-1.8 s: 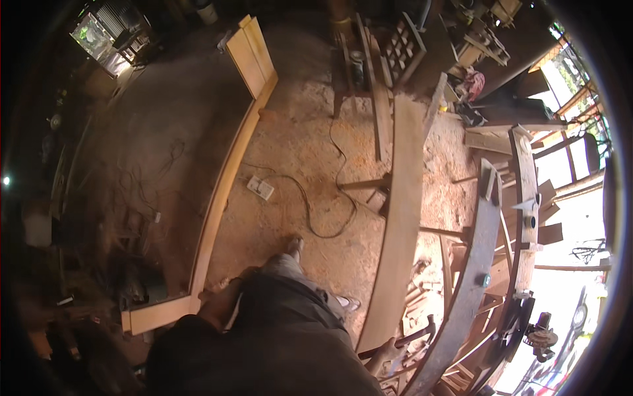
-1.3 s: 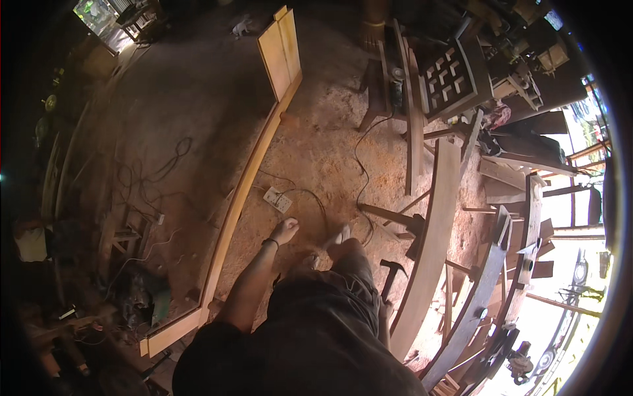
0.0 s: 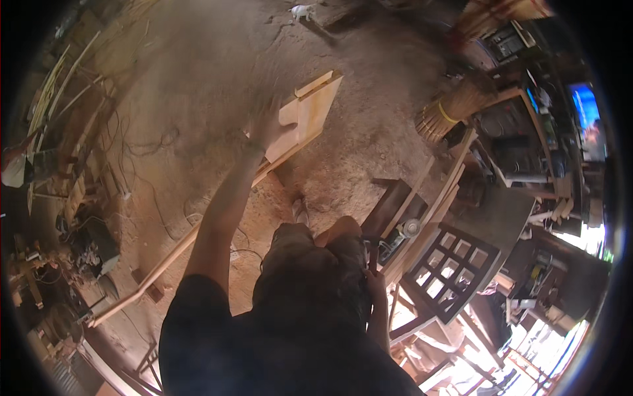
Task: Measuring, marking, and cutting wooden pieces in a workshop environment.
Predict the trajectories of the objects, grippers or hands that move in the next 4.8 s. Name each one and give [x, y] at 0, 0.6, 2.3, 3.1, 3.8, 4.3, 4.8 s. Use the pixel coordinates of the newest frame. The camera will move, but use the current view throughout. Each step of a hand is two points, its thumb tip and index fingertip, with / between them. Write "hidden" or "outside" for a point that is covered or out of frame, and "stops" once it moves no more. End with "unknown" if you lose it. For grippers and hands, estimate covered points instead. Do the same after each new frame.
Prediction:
red-handled claw hammer: [374, 259] [380, 85] [371, 100] hidden hidden [203, 275] [212, 332]
left hand: [294, 121]/[282, 92] [303, 109]/[289, 102] [302, 103]/[294, 94] [292, 288]/[292, 291] [304, 276]/[307, 272] [298, 305]/[302, 297] [292, 295]/[295, 288]
right hand: [364, 269]/[366, 271] [388, 98]/[392, 102] [378, 110]/[383, 113] [379, 181]/[383, 183] [235, 185]/[239, 181] [211, 248]/[211, 243] [210, 301]/[207, 296]

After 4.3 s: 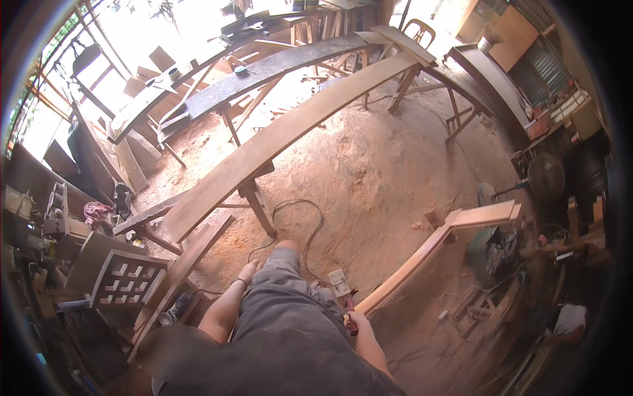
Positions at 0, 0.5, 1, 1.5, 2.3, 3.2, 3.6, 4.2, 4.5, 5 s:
red-handled claw hammer: [350, 314] [359, 239] [342, 107] [289, 62] [278, 70] hidden hidden hidden hidden hidden
bundle of long wooden strips: [181, 275] [181, 275] [181, 275] [181, 275] [181, 275] [181, 275] [181, 275] [181, 275] [165, 297] [163, 297]
left hand: [259, 264]/[257, 267] [270, 259]/[267, 261] [257, 183]/[262, 188] [302, 214]/[306, 219] [340, 236]/[343, 236] [365, 268]/[366, 267] [327, 313]/[327, 314] [319, 318]/[318, 319] [318, 319]/[318, 320] [313, 323]/[316, 321]
right hand: [346, 313]/[346, 317] [358, 259]/[360, 265] [354, 140]/[358, 126] [300, 78]/[299, 70] [284, 134]/[267, 126] [225, 244]/[223, 243] [201, 267]/[198, 263] [212, 255]/[205, 251] [211, 256]/[208, 251] [215, 263]/[208, 257]

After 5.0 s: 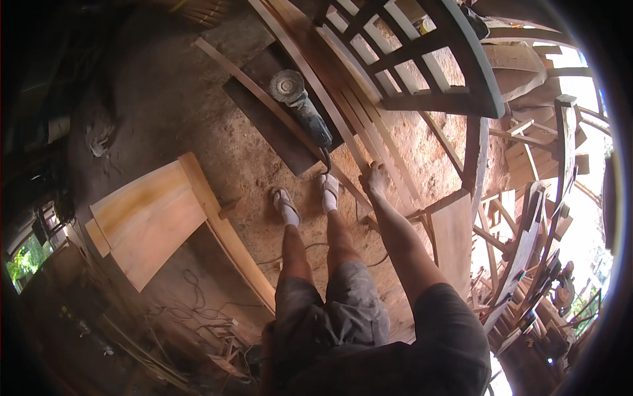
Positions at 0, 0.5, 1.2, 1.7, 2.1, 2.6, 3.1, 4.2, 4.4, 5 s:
bundle of long wooden strips: [331, 89] [327, 91] [321, 95] [315, 95] [321, 116] [322, 141] [329, 147] [344, 178] [343, 198] [307, 191]
left hand: [278, 327]/[276, 320] [274, 328]/[271, 321] [271, 326]/[271, 319] [268, 325]/[269, 319] [266, 300]/[265, 299] [338, 127]/[325, 112] [345, 121]/[325, 111] [341, 145]/[348, 153] [345, 143]/[353, 159] outside/[340, 355]
right hand: [362, 177]/[372, 165] [357, 174]/[380, 146] [356, 168]/[374, 149] [351, 179]/[365, 156] [362, 194]/[353, 191] [372, 256]/[367, 250] [367, 271]/[371, 261] [381, 267]/[391, 259] [384, 267]/[394, 259] [382, 288]/[398, 290]

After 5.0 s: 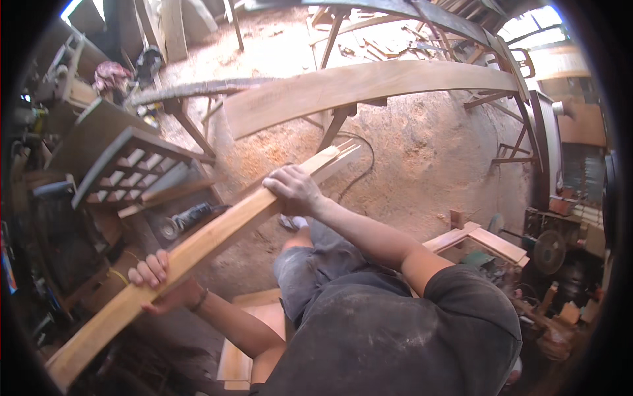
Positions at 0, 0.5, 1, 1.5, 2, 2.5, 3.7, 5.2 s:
bundle of long wooden strips: [218, 233] [277, 185] [437, 89] [426, 79] [434, 83] [484, 66] [424, 101] [414, 95]
left hand: [145, 308]/[140, 281] [80, 314]/[89, 266] [253, 25]/[274, 40] [287, 46]/[286, 50] [380, 42]/[384, 47] [408, 63]/[410, 68] [414, 91]/[413, 97] [403, 86]/[409, 84]
right hand: [273, 194]/[268, 182] [333, 153]/[336, 122] [462, 106]/[476, 93] [478, 96]/[481, 89] [510, 82]/[517, 82] [521, 70]/[515, 67] [510, 84]/[506, 85] [527, 64]/[522, 61]

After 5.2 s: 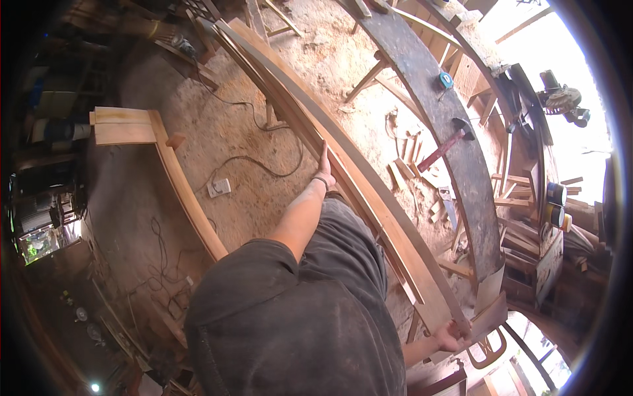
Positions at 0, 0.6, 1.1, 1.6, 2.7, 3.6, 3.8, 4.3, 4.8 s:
bundle of long wooden strips: [321, 158] [322, 148] [321, 153] [334, 170] [325, 157] [330, 173] [325, 181] [327, 177] [353, 152]
single long thin wooden strip: [368, 188] [406, 169] [393, 189] [453, 280] [494, 301] hidden hidden hidden hidden
left hand: [322, 139]/[336, 151] [325, 137]/[339, 147] [321, 139]/[335, 148] [325, 140]/[341, 143] [319, 136]/[333, 142] [298, 139]/[326, 144] [286, 144]/[315, 148] [307, 136]/[324, 144] [287, 57]/[302, 65]
right hand: [467, 338]/[469, 327] [504, 362]/[512, 350] [505, 341]/[494, 335] [507, 362]/[494, 361] [585, 292]/[578, 288] [337, 185]/[347, 187] [326, 189]/[343, 186] [326, 198]/[341, 186] [354, 163]/[366, 142]

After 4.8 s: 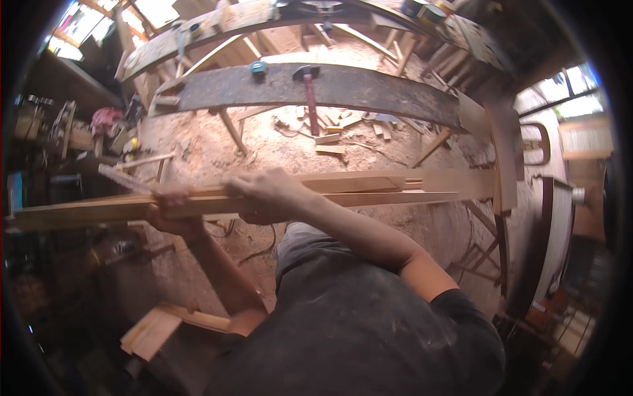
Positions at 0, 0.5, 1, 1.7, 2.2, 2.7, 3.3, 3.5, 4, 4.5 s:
bundle of long wooden strips: [237, 201] [155, 249] [179, 247] [85, 221] [82, 247] [108, 232] [99, 234] [107, 226] [109, 229] [103, 216]
right hand: [245, 205]/[234, 187] [370, 174]/[373, 148] [377, 181]/[372, 186] [321, 167]/[315, 172] [254, 184]/[254, 168] [175, 243]/[145, 197] [166, 236]/[156, 209] [173, 240]/[164, 212] [159, 241]/[147, 198] [153, 219]/[142, 191]

